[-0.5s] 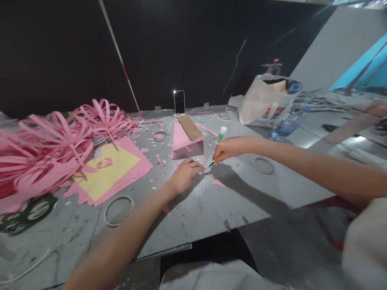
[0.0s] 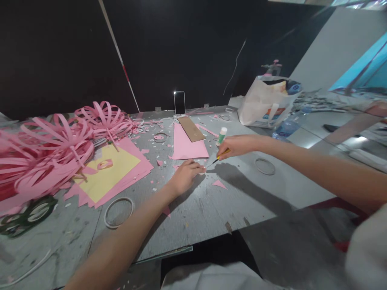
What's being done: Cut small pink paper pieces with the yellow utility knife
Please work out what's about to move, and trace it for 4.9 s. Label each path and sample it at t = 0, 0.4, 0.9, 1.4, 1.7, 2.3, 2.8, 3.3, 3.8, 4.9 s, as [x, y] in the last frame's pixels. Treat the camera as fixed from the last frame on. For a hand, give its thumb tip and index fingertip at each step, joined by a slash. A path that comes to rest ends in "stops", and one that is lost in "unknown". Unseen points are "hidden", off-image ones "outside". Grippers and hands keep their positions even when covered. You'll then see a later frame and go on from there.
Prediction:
yellow utility knife: [222, 155] [224, 148] [209, 167] [209, 166] [209, 166] [216, 162] [220, 167] stops
left hand: [191, 175]/[206, 174] [189, 177]/[202, 164] [187, 177]/[200, 164] [187, 176]/[202, 167] [187, 176]/[203, 168] [188, 176]/[208, 170] [187, 173]/[206, 168] stops
right hand: [220, 159]/[222, 162] [216, 156]/[218, 158] [201, 173]/[201, 168] [205, 173]/[199, 171] [204, 173]/[199, 166] [211, 169]/[207, 165] [220, 169]/[229, 173] [217, 169]/[223, 175] [221, 169]/[227, 176] [222, 169]/[229, 177]

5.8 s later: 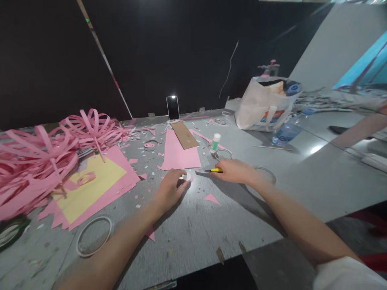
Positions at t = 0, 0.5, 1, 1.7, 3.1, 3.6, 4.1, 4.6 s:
yellow utility knife: [215, 170] [206, 164] [201, 167] [219, 180] stops
small white cap: [187, 176] [181, 179] [166, 181] stops
left hand: [187, 180]/[187, 176] [176, 181]/[182, 178] [190, 194]/[195, 183] [187, 193]/[192, 184] stops
right hand: [209, 173]/[220, 177] [212, 169]/[208, 168] [203, 169]/[201, 168] [197, 172]/[195, 174] [198, 176]/[197, 180] stops

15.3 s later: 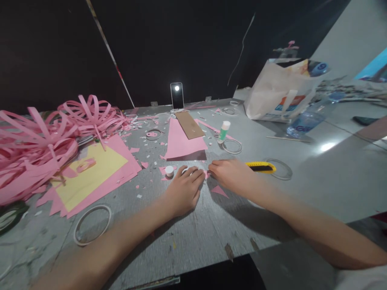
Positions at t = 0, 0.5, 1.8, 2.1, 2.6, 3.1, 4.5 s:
right hand: [217, 171]/[216, 175] [219, 172]/[217, 175] [214, 170]/[217, 174] [214, 170]/[216, 174] [214, 171]/[216, 176] [214, 173]/[211, 175] [210, 175]/[208, 176]

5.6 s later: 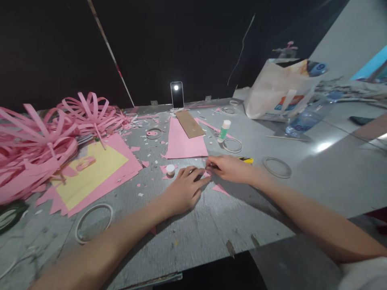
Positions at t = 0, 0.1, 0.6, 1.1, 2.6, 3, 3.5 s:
small pink paper piece: [207, 173] [206, 173] [207, 173] [206, 175] [206, 168] [200, 164] [194, 162]
left hand: [198, 188]/[212, 180] [198, 188]/[211, 180] [197, 189]/[211, 181] [196, 189]/[209, 181] [196, 185]/[203, 184] [195, 188]/[202, 190] [196, 187]/[203, 190]
right hand: [211, 169]/[208, 170] [210, 167]/[208, 167] [208, 167]/[206, 168] [208, 159]/[208, 159] [205, 171]/[208, 170] [205, 170]/[202, 168] [202, 171]/[191, 162]

